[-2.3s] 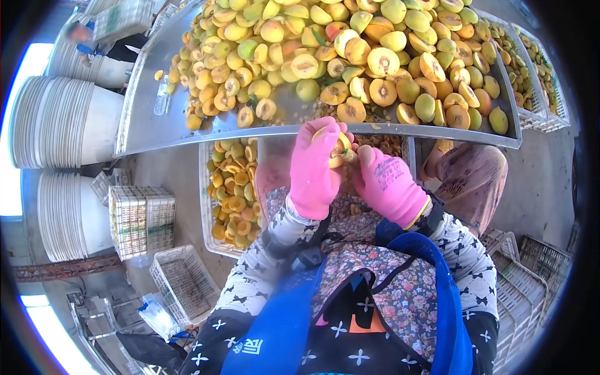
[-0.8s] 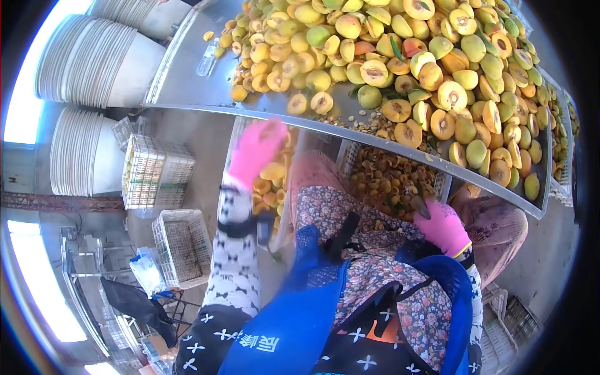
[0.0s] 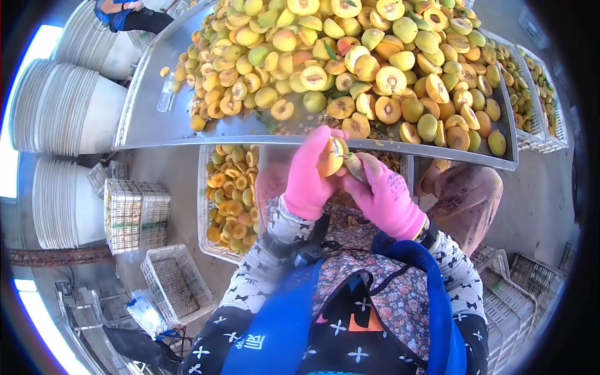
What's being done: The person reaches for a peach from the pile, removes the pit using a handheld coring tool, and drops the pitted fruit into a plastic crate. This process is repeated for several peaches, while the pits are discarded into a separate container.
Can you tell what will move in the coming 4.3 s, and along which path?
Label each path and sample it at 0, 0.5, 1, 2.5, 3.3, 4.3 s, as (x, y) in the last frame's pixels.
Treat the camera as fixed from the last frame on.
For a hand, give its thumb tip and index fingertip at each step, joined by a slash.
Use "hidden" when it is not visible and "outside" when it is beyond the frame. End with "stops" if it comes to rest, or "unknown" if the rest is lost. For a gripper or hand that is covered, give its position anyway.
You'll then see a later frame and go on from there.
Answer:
metal coring tool with handle: (353, 165) (360, 168) (350, 173) (375, 186) (355, 173) (372, 169)
yellow peach half: (231, 105) (231, 105) (231, 105) (239, 116) (366, 151) (353, 159)
left hand: (328, 137)/(337, 129) (348, 148)/(345, 132) (340, 145)/(337, 137) (239, 115)/(228, 109) (350, 147)/(359, 132) (363, 157)/(357, 136)
right hand: (348, 183)/(356, 157) (362, 185)/(368, 166) (349, 195)/(355, 179) (373, 202)/(379, 195) (350, 186)/(360, 176) (376, 188)/(384, 174)

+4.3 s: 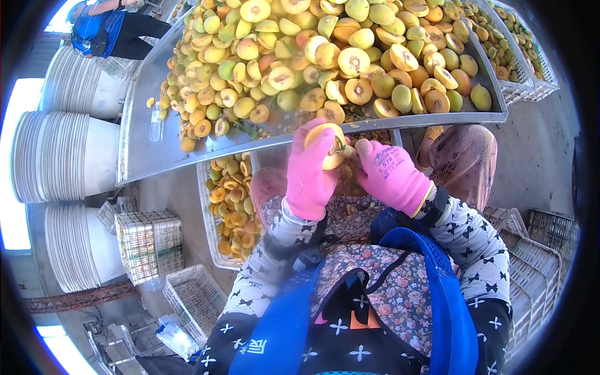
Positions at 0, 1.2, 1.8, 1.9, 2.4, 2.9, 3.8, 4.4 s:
metal coring tool with handle: (350, 152) (342, 171) (353, 186) (354, 178) (354, 174) (344, 171) (346, 170) (349, 180)
yellow peach half: (326, 146) (337, 148) (329, 159) (297, 158) hidden hidden hidden hidden
yellow peach half: (245, 107) (245, 107) (245, 107) (245, 107) (242, 103) (229, 117) (324, 152) (337, 152)
left hand: (332, 142)/(323, 123) (317, 116)/(340, 127) (329, 120)/(347, 134) (297, 133)/(311, 139) (249, 100)/(230, 101) (207, 125)/(219, 106) (319, 137)/(321, 126) (325, 126)/(345, 136)
right hand: (357, 170)/(362, 155) (339, 185)/(345, 174) (356, 211)/(354, 212) (352, 204)/(354, 204) (349, 191)/(357, 188) (341, 187)/(345, 174) (345, 190)/(351, 170) (350, 212)/(349, 211)

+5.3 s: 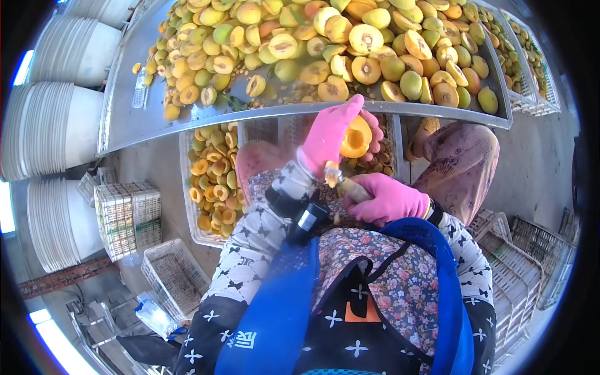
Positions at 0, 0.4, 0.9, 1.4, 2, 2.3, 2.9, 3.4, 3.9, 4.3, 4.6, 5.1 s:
metal coring tool with handle: (352, 188) (380, 136) (374, 155) (334, 128) (346, 142) (344, 151) (339, 161) (349, 174) (351, 169) (379, 139) (380, 137) (356, 152)
yellow peach half: (208, 96) (208, 96) (211, 93) (299, 116) (321, 132) (328, 136) (326, 136) (336, 149) (335, 140) (230, 174) hidden hidden
left hand: (355, 98)/(371, 125) (209, 136)/(204, 129) (222, 98)/(210, 90) (268, 99)/(297, 88) (320, 114)/(326, 102) (317, 105)/(325, 99) (298, 103)/(329, 112) (322, 104)/(345, 130) (327, 98)/(351, 125) (223, 151)/(234, 154) (173, 140)/(174, 138) (200, 89)/(193, 88)
right hand: (353, 213)/(351, 209) (379, 157)/(385, 146) (374, 170)/(379, 156) (332, 146)/(337, 118) (347, 159)/(354, 139) (342, 172)/(347, 152) (334, 183)/(342, 165) (345, 203)/(346, 200) (346, 201)/(345, 197) (378, 157)/(382, 144) (381, 152)/(386, 138) (357, 167)/(360, 145)

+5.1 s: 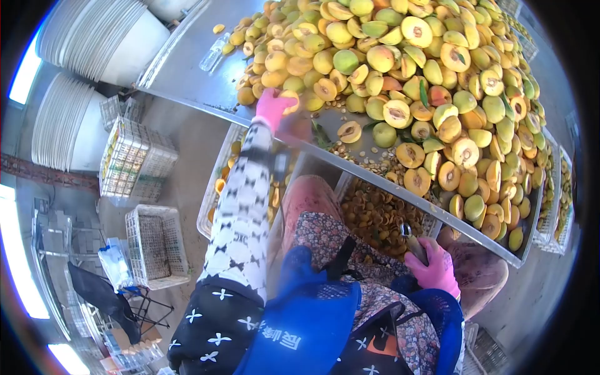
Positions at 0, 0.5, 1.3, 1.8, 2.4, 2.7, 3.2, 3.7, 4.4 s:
metal coring tool with handle: (413, 245) (420, 250) (413, 252) (419, 260) (415, 254) (406, 249) (410, 262) (415, 252) (429, 247)
yellow peach half: (288, 101) (417, 225) (423, 247) (429, 238) (426, 236) (420, 233) (419, 236) (287, 196) hidden
left hand: (293, 99)/(283, 91) (415, 213)/(420, 197) (431, 226)/(434, 219) (437, 207)/(439, 217) (427, 206)/(433, 213) (420, 201)/(426, 212) (426, 205)/(429, 219) (293, 192)/(291, 180) (420, 157)/(404, 132)
right hand: (409, 257)/(419, 240) (409, 262)/(427, 241) (403, 266)/(415, 258) (405, 276)/(405, 273) (399, 274)/(398, 264) (392, 264)/(396, 261) (398, 279)/(398, 279) (406, 263)/(410, 260) (421, 260)/(427, 248)

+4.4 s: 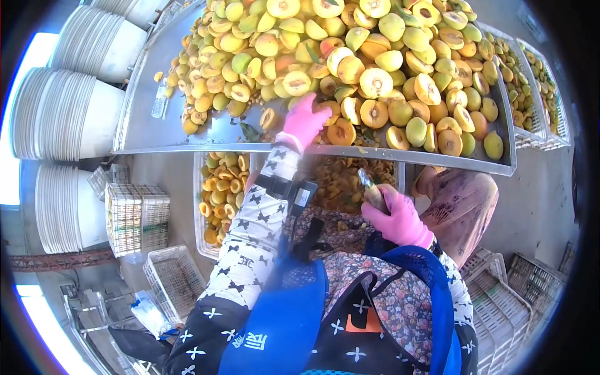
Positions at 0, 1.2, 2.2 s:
metal coring tool with handle: (372, 193) (359, 182) (349, 201)
yellow peach half: (328, 112) (333, 170) (339, 182)
left hand: (331, 111)/(313, 96) (344, 168)/(334, 145) (331, 158)/(340, 152)
right hand: (366, 210)/(372, 194) (355, 197)/(366, 177) (336, 215)/(351, 206)

